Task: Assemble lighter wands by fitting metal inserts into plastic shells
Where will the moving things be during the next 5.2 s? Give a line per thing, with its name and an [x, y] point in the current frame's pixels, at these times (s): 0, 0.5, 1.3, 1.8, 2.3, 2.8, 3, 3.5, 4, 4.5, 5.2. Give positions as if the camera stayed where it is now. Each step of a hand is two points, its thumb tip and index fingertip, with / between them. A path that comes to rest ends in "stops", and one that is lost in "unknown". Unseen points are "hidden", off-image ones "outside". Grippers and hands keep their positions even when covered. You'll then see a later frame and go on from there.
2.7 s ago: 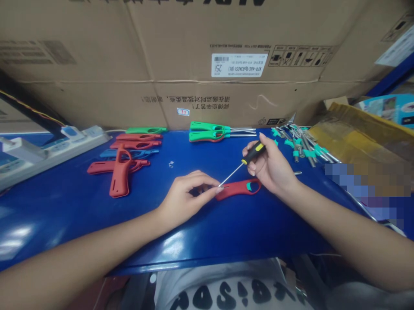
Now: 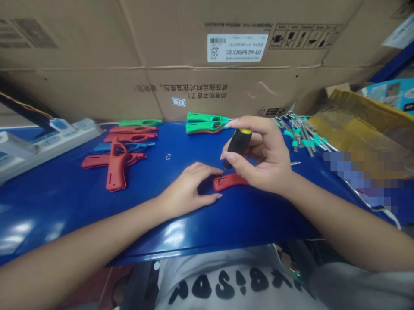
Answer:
black and yellow screwdriver: [235, 147] [230, 152] [226, 152] [241, 157] [231, 150] [230, 151] [236, 156] [227, 149] [234, 155] [234, 156] [237, 157]
left hand: [221, 196]/[224, 175] [219, 193]/[223, 177] [220, 194]/[220, 183] stops
right hand: [224, 160]/[228, 127] [222, 169]/[218, 134] [224, 161]/[213, 131] [228, 162]/[219, 139] [233, 153]/[219, 124] [234, 146]/[220, 127] [236, 153]/[222, 131] [234, 149]/[218, 119] [231, 159]/[217, 141] [233, 160]/[215, 134] [231, 158]/[219, 142]

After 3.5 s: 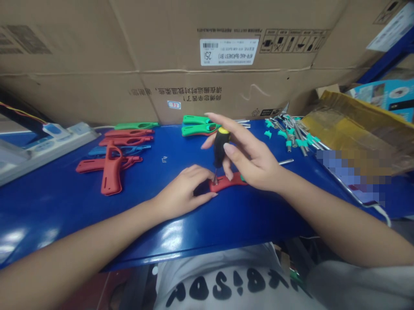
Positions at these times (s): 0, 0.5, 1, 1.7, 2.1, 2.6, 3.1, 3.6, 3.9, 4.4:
black and yellow screwdriver: [220, 151] [226, 156] [226, 157] [229, 158] [222, 160] [219, 157] [224, 156] [219, 160] stops
right hand: [227, 150]/[209, 121] [223, 160]/[209, 143] [224, 161]/[207, 136] [223, 159]/[211, 144] [224, 163]/[208, 143] [228, 154]/[207, 136] [221, 164]/[209, 142] [220, 164]/[202, 146] [215, 171]/[202, 153] [218, 166]/[204, 149]

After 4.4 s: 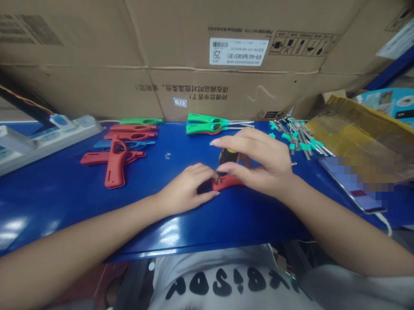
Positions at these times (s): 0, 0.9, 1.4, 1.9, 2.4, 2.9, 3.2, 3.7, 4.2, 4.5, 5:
right hand: [225, 164]/[212, 146] [232, 158]/[211, 144] [225, 165]/[209, 141] [232, 154]/[205, 140] [221, 168]/[209, 151] [225, 167]/[208, 154] [224, 169]/[213, 152] [231, 158]/[207, 140] [226, 160]/[208, 147] [231, 156]/[207, 139] [231, 161]/[206, 150]

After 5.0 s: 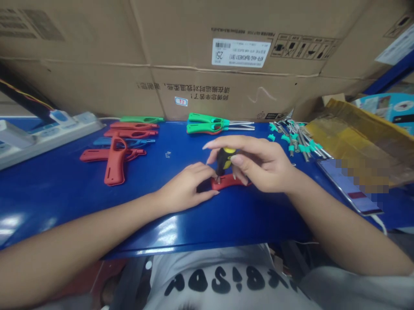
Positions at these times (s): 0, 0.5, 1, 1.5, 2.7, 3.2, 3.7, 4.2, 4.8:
black and yellow screwdriver: [223, 161] [222, 160] [224, 161] [221, 159] [223, 159] [265, 129] [278, 137] [272, 147] [271, 141]
assembled red lighter wand: [233, 180] [232, 180] [231, 181] [233, 180] [234, 179] [224, 175] [214, 151] [207, 136] [207, 136]
left hand: [218, 193]/[220, 183] [218, 192]/[220, 183] [218, 192]/[218, 183] [217, 192]/[218, 184] [217, 192]/[219, 183] [209, 189]/[215, 172] [200, 154]/[205, 150] [195, 138]/[200, 136] [199, 140]/[202, 135]
right hand: [231, 160]/[207, 148] [228, 160]/[209, 147] [220, 170]/[213, 153] [227, 161]/[207, 140] [228, 162]/[208, 145] [254, 137]/[256, 129] [272, 137]/[268, 134] [272, 153]/[263, 145] [266, 139]/[255, 132]

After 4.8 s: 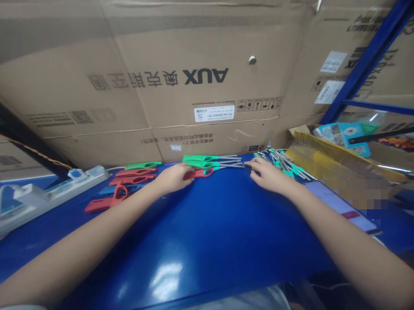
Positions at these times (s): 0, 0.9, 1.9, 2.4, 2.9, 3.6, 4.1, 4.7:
black and yellow screwdriver: [256, 171] [253, 156] [257, 170] [258, 170] [257, 170] [257, 169] [252, 169] [257, 175]
red plastic shell half: [120, 193] [120, 193] [120, 193] [120, 193] [120, 193] [120, 193] [159, 201] [210, 210]
left hand: [193, 178]/[196, 173] [200, 165]/[199, 161] [194, 165]/[196, 163] [192, 166]/[195, 162] [192, 166]/[191, 165] [145, 178]/[132, 175] unknown
right hand: [251, 170]/[241, 165] [249, 157]/[245, 152] [256, 173]/[251, 169] [256, 173]/[251, 168] [256, 173]/[252, 168] [254, 171]/[251, 165] [246, 169]/[244, 164] [224, 219]/[227, 216]

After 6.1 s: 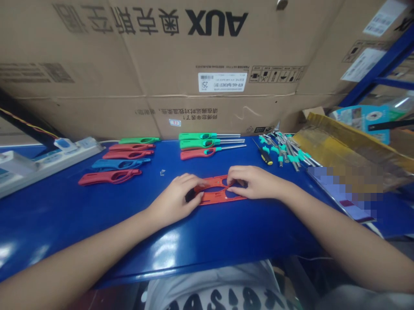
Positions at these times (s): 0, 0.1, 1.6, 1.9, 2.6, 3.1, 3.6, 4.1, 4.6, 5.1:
red plastic shell half: [215, 182] [215, 182] [212, 179] [210, 177] stops
red plastic shell half: [217, 197] [217, 197] [215, 197] [213, 197] [210, 199] [209, 194] [207, 192] stops
metal tube insert with wires: hidden hidden hidden hidden hidden [292, 144] [296, 131] [254, 143] [226, 171] [228, 188]
left hand: [201, 193]/[208, 188] [201, 193]/[208, 188] [194, 195]/[205, 187] [191, 192]/[200, 185] [207, 207]/[206, 190] [204, 200]/[203, 192] [202, 198]/[200, 192] [196, 198]/[192, 191] [200, 189]/[200, 188] [201, 187]/[202, 180]
right hand: [231, 190]/[230, 189] [230, 190]/[229, 188] [264, 151]/[261, 148] [274, 154]/[280, 154] [280, 147]/[288, 150] [286, 153]/[292, 149] [295, 142]/[297, 138] [257, 147]/[260, 153] [233, 177]/[232, 175] [236, 188]/[233, 192]

